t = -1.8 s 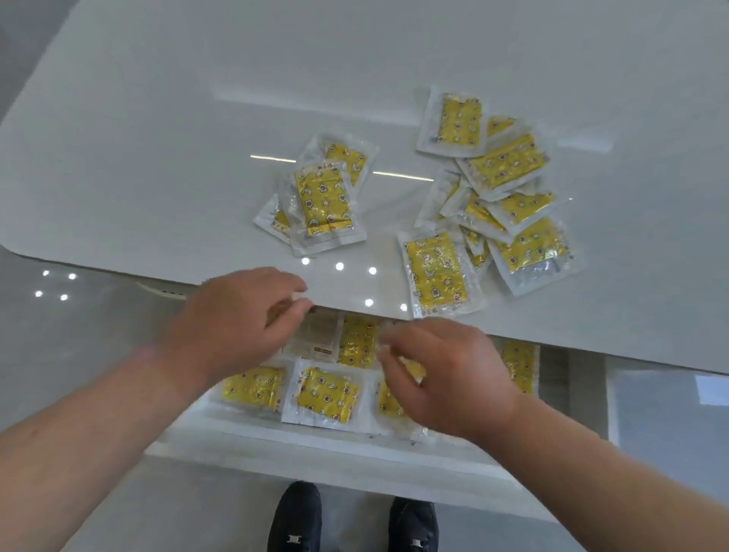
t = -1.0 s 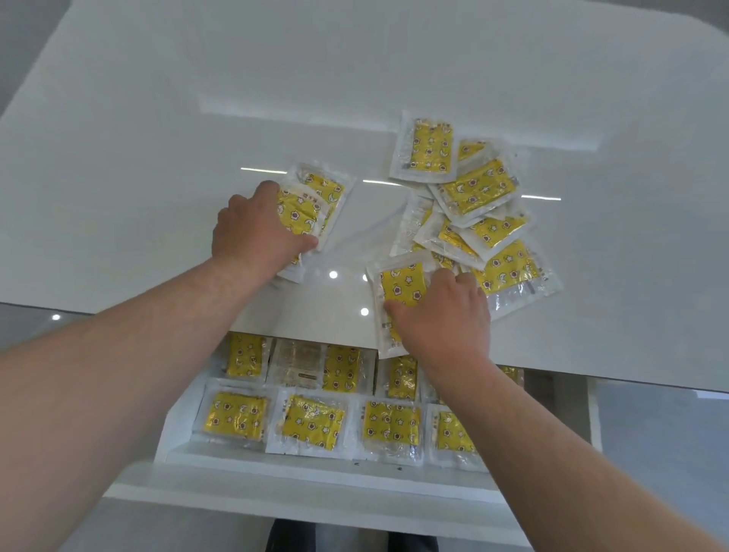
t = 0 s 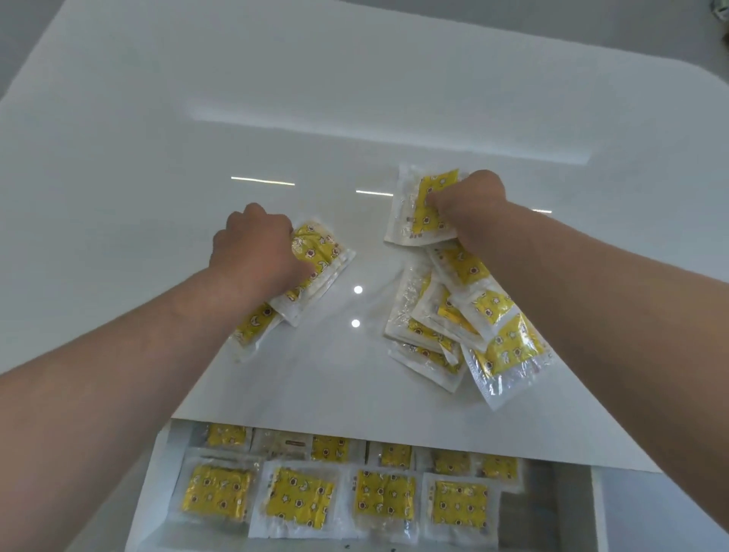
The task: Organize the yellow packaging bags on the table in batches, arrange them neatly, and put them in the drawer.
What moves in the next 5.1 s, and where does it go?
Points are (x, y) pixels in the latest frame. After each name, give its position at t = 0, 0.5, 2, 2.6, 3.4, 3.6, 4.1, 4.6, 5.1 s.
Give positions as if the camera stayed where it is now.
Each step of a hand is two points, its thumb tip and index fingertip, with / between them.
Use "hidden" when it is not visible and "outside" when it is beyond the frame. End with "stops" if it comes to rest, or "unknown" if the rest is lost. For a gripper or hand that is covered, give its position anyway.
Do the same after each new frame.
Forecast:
bunch of yellow packaging bags: (313, 259) (327, 252) (239, 304) (245, 436) (384, 504) (391, 508) (399, 512) stops
bunch of yellow packaging bags: (431, 203) (413, 197) (417, 274) (410, 450) (462, 519) (456, 522) (452, 530) (449, 530) (450, 524)
left hand: (311, 263)/(283, 255) (308, 256)/(303, 237) (247, 325)/(219, 258) (260, 443)/(251, 424) (379, 502)/(384, 473) (385, 503)/(387, 474) (393, 500)/(394, 479) (398, 500)/(401, 467) (392, 517)/(400, 465)
right hand: (432, 195)/(442, 199) (420, 194)/(428, 192) (400, 270)/(429, 242) (415, 449)/(409, 436) (480, 504)/(459, 498) (464, 508)/(448, 478) (450, 506)/(440, 495) (450, 511)/(433, 480) (451, 533)/(442, 478)

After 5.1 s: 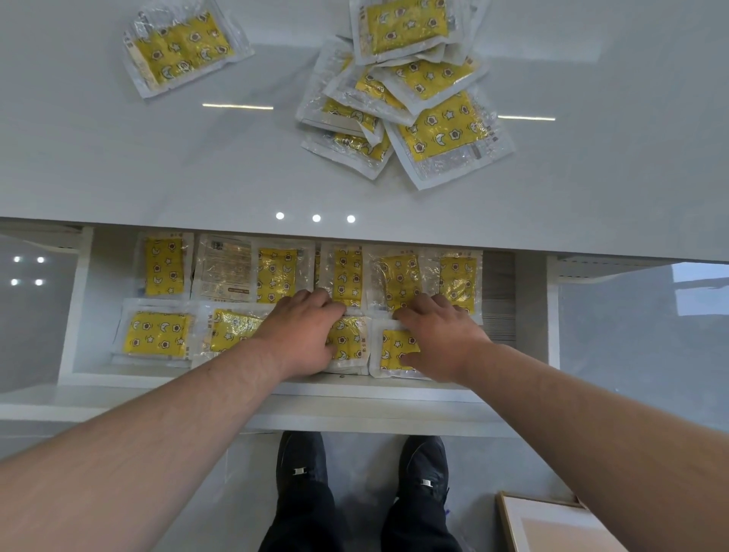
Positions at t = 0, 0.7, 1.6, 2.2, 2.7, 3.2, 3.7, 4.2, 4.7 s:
bunch of yellow packaging bags: (347, 340) (348, 341) (331, 350) stops
bunch of yellow packaging bags: (399, 349) (399, 348) (413, 343) stops
bunch of yellow packaging bags: (183, 48) (183, 48) (192, 45) (189, 57) (254, 48) (306, 74) (294, 66) (417, 45) (423, 47)
bunch of yellow packaging bags: (406, 23) (406, 23) (400, 18) (408, 48) (493, 5) (406, 7) outside (552, 16) (555, 40)
left hand: (338, 345)/(348, 303) (344, 350)/(351, 319) (153, 3)/outside (201, 64)/(164, 21) (260, 10)/outside (316, 35)/(307, 21) (304, 22)/(296, 16) (435, 4)/(396, 2) (459, 6)/outside
right hand: (399, 356)/(392, 313) (405, 350)/(392, 325) outside (405, 38)/outside outside outside outside outside (546, 5)/(554, 8)

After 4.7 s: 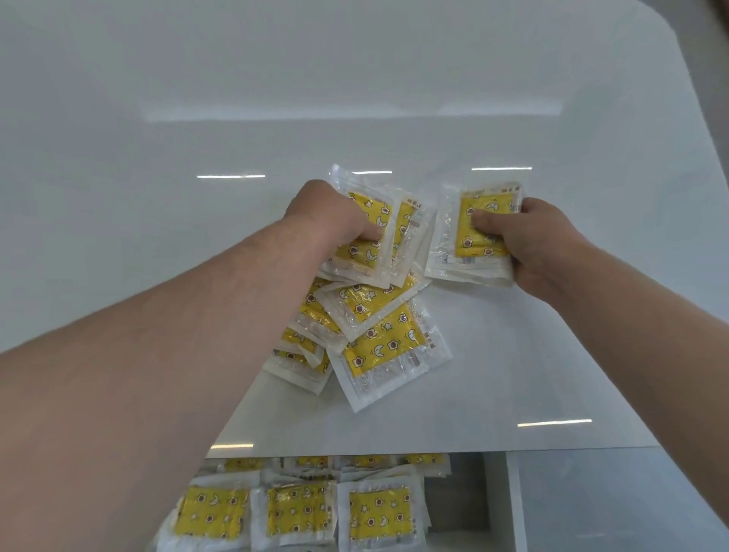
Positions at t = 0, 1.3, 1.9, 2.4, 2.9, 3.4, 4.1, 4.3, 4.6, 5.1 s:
bunch of yellow packaging bags: (367, 231) outside (125, 446) (129, 447) (124, 453) (119, 456) stops
bunch of yellow packaging bags: (483, 225) outside (219, 436) (187, 438) (176, 443) (175, 442) (178, 456) stops
left hand: (387, 226)/(334, 208) outside (102, 455)/(104, 443) (111, 471)/(107, 422) (117, 491)/(130, 431) (108, 477)/(119, 428) (101, 544)/(110, 545) (170, 505)/(181, 511) (309, 298)/(306, 269) (341, 285)/(326, 287)
right hand: (464, 222)/(474, 214) outside/(202, 542) (209, 458)/(227, 435) (197, 447)/(206, 433) (183, 472)/(170, 436) (173, 456)/(186, 419) (146, 530)/(156, 508) (250, 475)/(242, 464) (394, 272)/(367, 242) (412, 246)/(409, 211)

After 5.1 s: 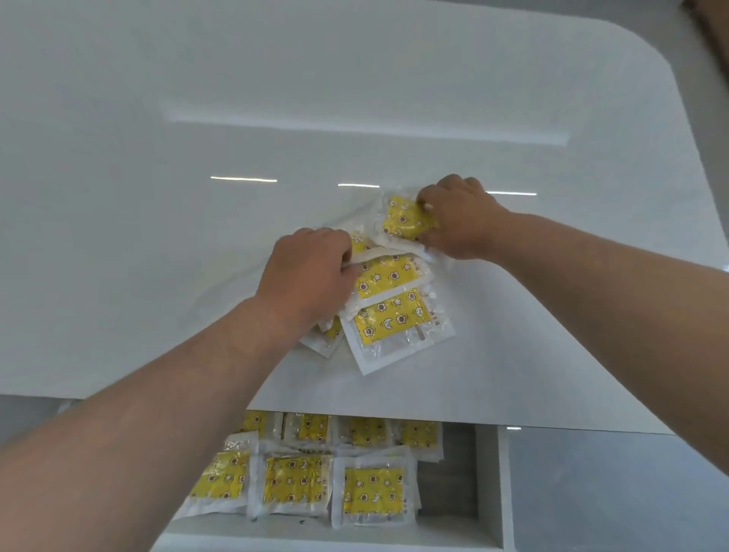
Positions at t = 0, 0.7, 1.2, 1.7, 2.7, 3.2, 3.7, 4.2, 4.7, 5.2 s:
bunch of yellow packaging bags: (383, 275) (377, 267) (318, 237) (216, 254) (244, 248) (385, 334) (404, 339) (390, 350) (278, 456) (238, 498)
bunch of yellow packaging bags: (407, 219) (453, 231) (453, 239) (341, 278) (356, 281) (463, 238) (505, 275) (504, 308) (433, 408) (368, 504)
left hand: (358, 258)/(344, 260) (390, 271)/(360, 250) (325, 228)/(316, 223) (217, 247)/(208, 245) (249, 242)/(246, 239) (396, 332)/(365, 329) (390, 354)/(364, 316) (395, 347)/(379, 333) (270, 464)/(279, 435) (237, 503)/(237, 477)
right hand: (423, 233)/(423, 202) (447, 238)/(448, 221) (448, 237)/(449, 228) (337, 277)/(306, 245) (348, 285)/(336, 251) (446, 237)/(454, 229) (493, 271)/(495, 264) (507, 311)/(497, 297) (443, 419)/(433, 397) (370, 511)/(367, 490)

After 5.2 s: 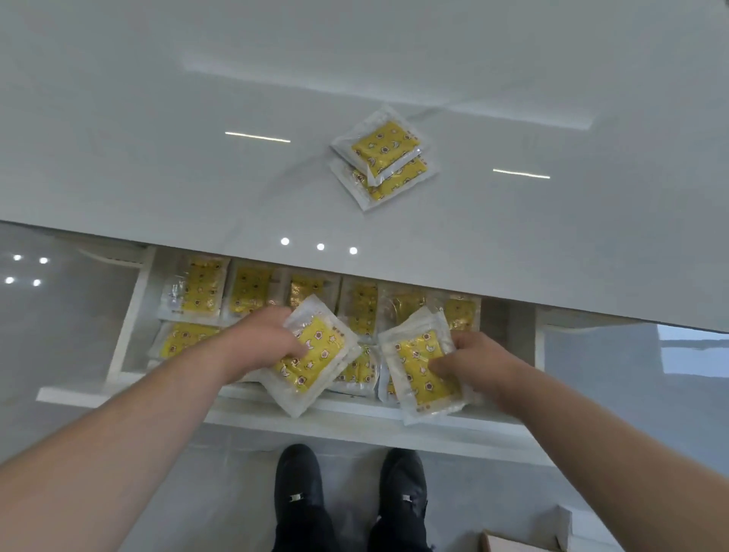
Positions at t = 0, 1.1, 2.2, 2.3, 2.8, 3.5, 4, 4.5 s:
bunch of yellow packaging bags: (309, 354) (309, 303) stops
bunch of yellow packaging bags: (425, 366) (354, 308) (351, 308) (351, 307) (349, 307) (366, 301) stops
yellow packaging bag: (384, 146) (384, 146) (384, 146) (384, 146) (384, 146) (384, 146) (386, 151) (399, 136)
yellow packaging bag: (394, 180) (394, 180) (394, 180) (394, 180) (394, 180) (394, 180) (398, 175) (393, 164)
left hand: (311, 353)/(307, 338) (306, 324)/(310, 278) (302, 311)/(314, 286) (302, 311)/(315, 286) (309, 308)/(318, 281) (343, 178)/(336, 151) (382, 179)/(345, 139) (395, 173)/(360, 126)
right hand: (428, 369)/(423, 357) (359, 317)/(358, 284) (352, 318)/(352, 296) (352, 317)/(352, 294) (353, 315)/(350, 292) (402, 136)/(378, 123) (386, 132)/(368, 112) (393, 138)/(408, 113)

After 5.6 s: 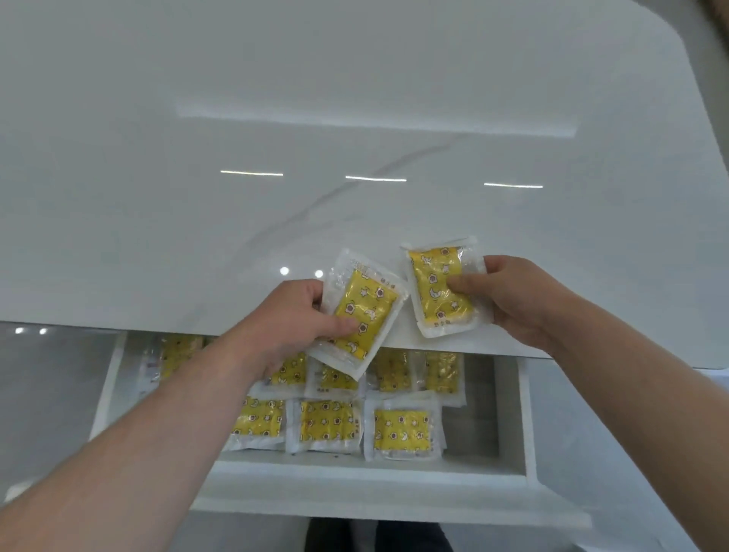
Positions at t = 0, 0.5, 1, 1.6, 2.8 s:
yellow packaging bag: (442, 286) (463, 418) (436, 367) stops
yellow packaging bag: (361, 312) (381, 405) (393, 365) (403, 369) (400, 364)
left hand: (359, 332)/(353, 316) (372, 422)/(363, 405) (386, 372)/(363, 370) (399, 379)/(404, 355) (396, 372)/(397, 347)
right hand: (445, 284)/(445, 275) (476, 425)/(470, 408) (452, 371)/(455, 369) (445, 379)/(436, 350) (440, 368)/(438, 351)

